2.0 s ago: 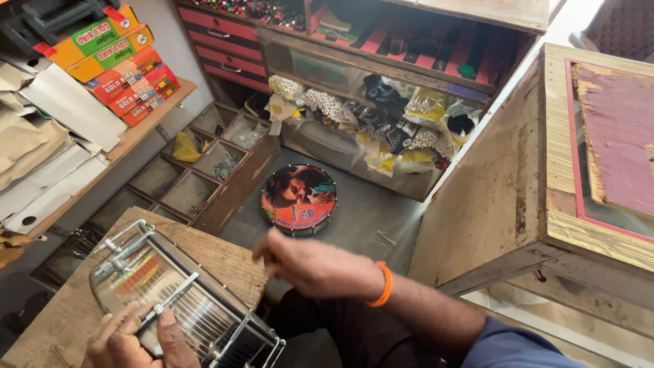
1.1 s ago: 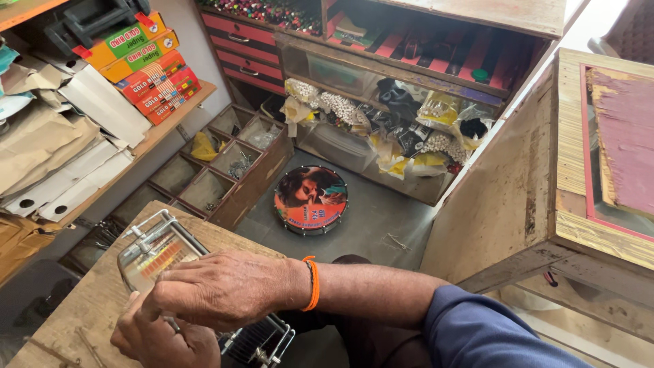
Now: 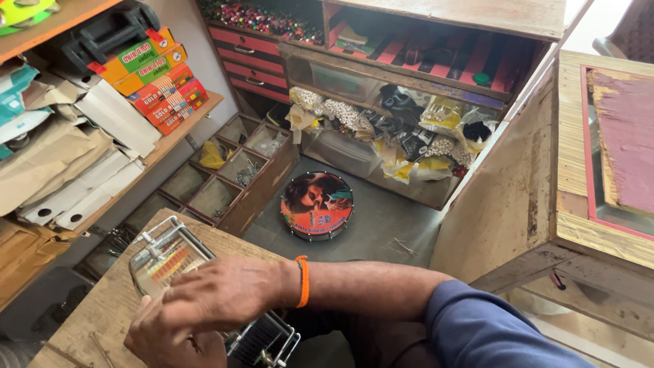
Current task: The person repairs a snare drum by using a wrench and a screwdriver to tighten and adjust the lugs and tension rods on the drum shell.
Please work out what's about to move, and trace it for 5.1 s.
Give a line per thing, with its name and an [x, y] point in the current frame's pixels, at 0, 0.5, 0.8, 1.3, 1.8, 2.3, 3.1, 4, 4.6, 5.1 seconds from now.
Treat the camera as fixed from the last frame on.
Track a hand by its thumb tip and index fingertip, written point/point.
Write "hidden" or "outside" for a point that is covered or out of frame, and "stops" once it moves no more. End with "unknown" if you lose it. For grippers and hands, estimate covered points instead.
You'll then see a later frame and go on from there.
small metal wrench: hidden [169, 271] [168, 275] [165, 281] [169, 271] [173, 263] [178, 252] hidden hidden [165, 271]
left hand: [193, 305]/[177, 303] [187, 298]/[171, 294] [180, 303]/[170, 298] [178, 309]/[170, 306] [178, 299]/[169, 299] [186, 295]/[171, 295] [186, 296]/[169, 295] [186, 298]/[166, 299] [198, 299]/[169, 293] [198, 301]/[166, 289]
right hand: [185, 343]/[175, 330] [127, 249]/[136, 254] [166, 294]/[165, 282] [131, 261]/[124, 258] [162, 255]/[159, 249] [211, 344]/[195, 344] [146, 211]/[143, 219] [226, 288]/[217, 279] [206, 343]/[184, 340] [131, 248]/[131, 250]

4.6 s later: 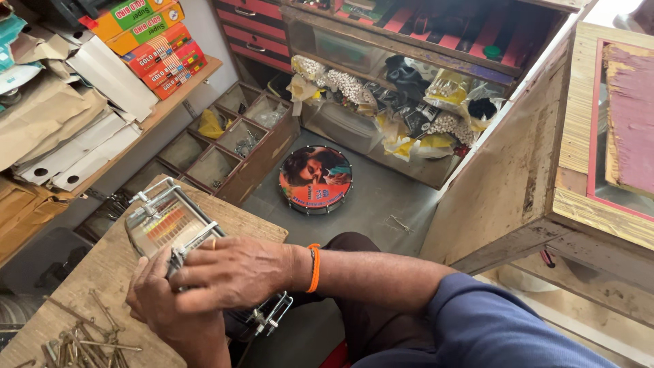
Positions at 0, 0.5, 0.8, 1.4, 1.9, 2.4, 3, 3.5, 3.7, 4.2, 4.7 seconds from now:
small metal wrench: hidden [168, 232] [169, 229] hidden hidden hidden [265, 222] hidden hidden hidden hidden
left hand: [201, 261]/[172, 254] [201, 263]/[170, 250] [201, 263]/[171, 250] [236, 294]/[224, 285] [230, 286]/[214, 280] [193, 254]/[178, 262] [192, 259]/[180, 263] stops
right hand: [208, 302]/[187, 299] [134, 207]/[134, 209] [134, 196]/[131, 195] [300, 288]/[297, 277] [291, 302]/[295, 291] [277, 296]/[280, 283] [265, 220]/[256, 209] [197, 275]/[178, 267] [199, 278]/[181, 269] [210, 287]/[192, 285] [220, 311]/[210, 308]

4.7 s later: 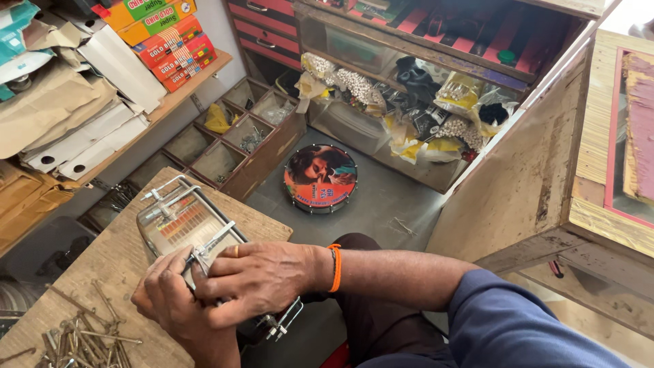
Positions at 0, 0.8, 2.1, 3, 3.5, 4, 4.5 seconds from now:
chrome snare drum: [215, 261] [217, 263] [215, 261] [214, 265] [216, 262] [209, 258] [201, 256]
small metal wrench: hidden [187, 216] hidden [177, 236] [263, 218] [319, 263] [293, 225]
left hand: [205, 258]/[192, 255] [202, 258]/[189, 256] [213, 270]/[189, 258] [201, 264]/[185, 261] [208, 272]/[189, 265] [239, 296]/[227, 292] [200, 260]/[189, 254]
right hand: [230, 307]/[220, 304] [157, 185]/[161, 188] [213, 311]/[209, 301] [136, 212]/[141, 211] [249, 191]/[244, 193] [307, 252]/[304, 244] [291, 218]/[289, 207]

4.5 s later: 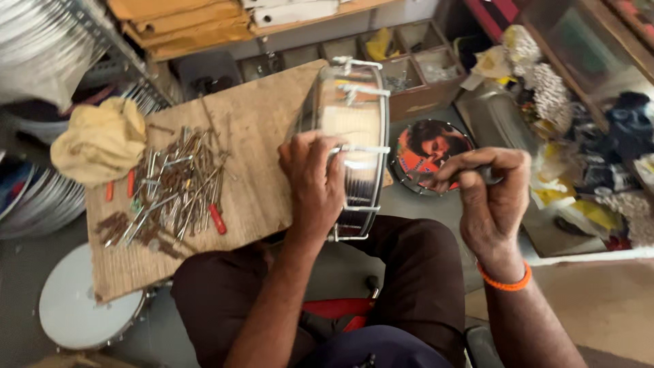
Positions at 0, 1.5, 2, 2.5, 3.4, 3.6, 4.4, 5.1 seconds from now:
chrome snare drum: [347, 151] [335, 142] [333, 136] [334, 141] [336, 157] [339, 147] [332, 135] [336, 141]
small metal wrench: [456, 179] [359, 85] [341, 127] [395, 96] hidden hidden [365, 125] [355, 95]
left hand: [342, 154]/[342, 143] [338, 138]/[333, 114] [339, 137]/[335, 112] [337, 138]/[331, 115] [344, 166]/[335, 158] [343, 151]/[342, 134] [340, 135]/[335, 116] [342, 139]/[336, 117]
right hand: [458, 171]/[466, 159] [361, 49]/[361, 55] [348, 148]/[350, 144] [397, 51]/[394, 66] [382, 214]/[384, 208] [385, 202]/[387, 197] [376, 139]/[380, 131] [355, 55]/[353, 65]

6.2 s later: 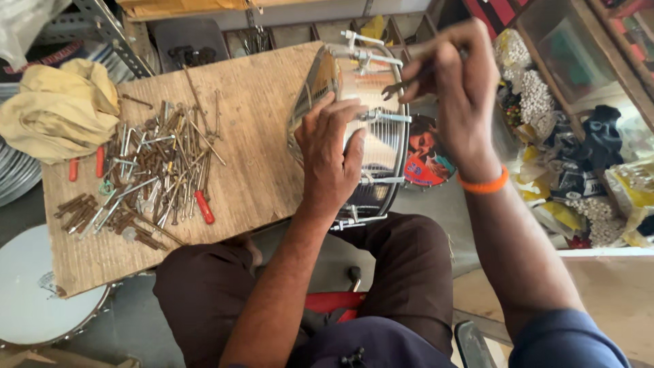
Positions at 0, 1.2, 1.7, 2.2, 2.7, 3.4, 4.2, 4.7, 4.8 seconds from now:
chrome snare drum: [356, 133] [373, 144] [346, 143] [339, 170] [353, 174] [356, 159] [358, 157] [364, 163] [365, 160]
small metal wrench: [409, 82] [435, 182] [434, 196] [432, 211] [430, 227] [398, 164] [361, 155] [390, 106] [415, 107]
left hand: [362, 133]/[361, 109] [361, 168]/[362, 149] [334, 190]/[323, 179] [318, 160]/[291, 148] [339, 179]/[328, 167] [355, 163]/[345, 147] [348, 158]/[348, 135] [361, 164]/[365, 144] [361, 163]/[366, 143]
right hand: [432, 55]/[421, 64] [469, 159]/[443, 167] [395, 238]/[396, 226] [390, 244]/[396, 231] [441, 227]/[434, 218] [410, 179]/[410, 170] [362, 206]/[354, 188] [399, 61]/[389, 80] [448, 75]/[432, 94]

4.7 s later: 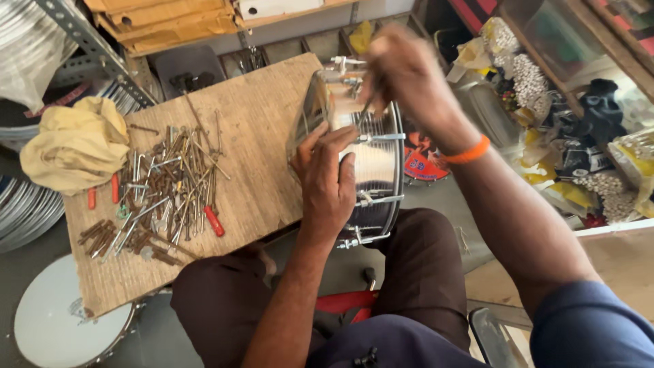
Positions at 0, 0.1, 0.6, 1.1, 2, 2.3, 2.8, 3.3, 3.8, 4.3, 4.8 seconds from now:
chrome snare drum: [354, 153] [354, 151] [358, 143] [355, 150] [352, 151] [349, 148] [354, 145] [353, 151] [342, 139] stops
small metal wrench: [371, 97] [392, 95] [373, 145] [372, 105] [361, 108] [429, 147] [411, 163] [396, 177] [434, 145] [360, 142] [354, 110]
left hand: [351, 155]/[352, 135] [351, 154]/[353, 135] [355, 150]/[358, 133] [354, 153]/[356, 132] [350, 156]/[352, 135] [349, 155]/[350, 134] [361, 201]/[358, 192] [349, 145]/[341, 135] [339, 144]/[335, 132] [340, 146]/[338, 135] [344, 145]/[343, 130]
right hand: [373, 54]/[368, 73] [417, 61]/[407, 81] [375, 191]/[379, 176] [387, 64]/[381, 79] [357, 62]/[356, 76] [440, 110]/[434, 118] [399, 209]/[405, 206] [393, 159]/[400, 160] [457, 137]/[450, 137] [376, 165]/[379, 157] [356, 59]/[354, 73]

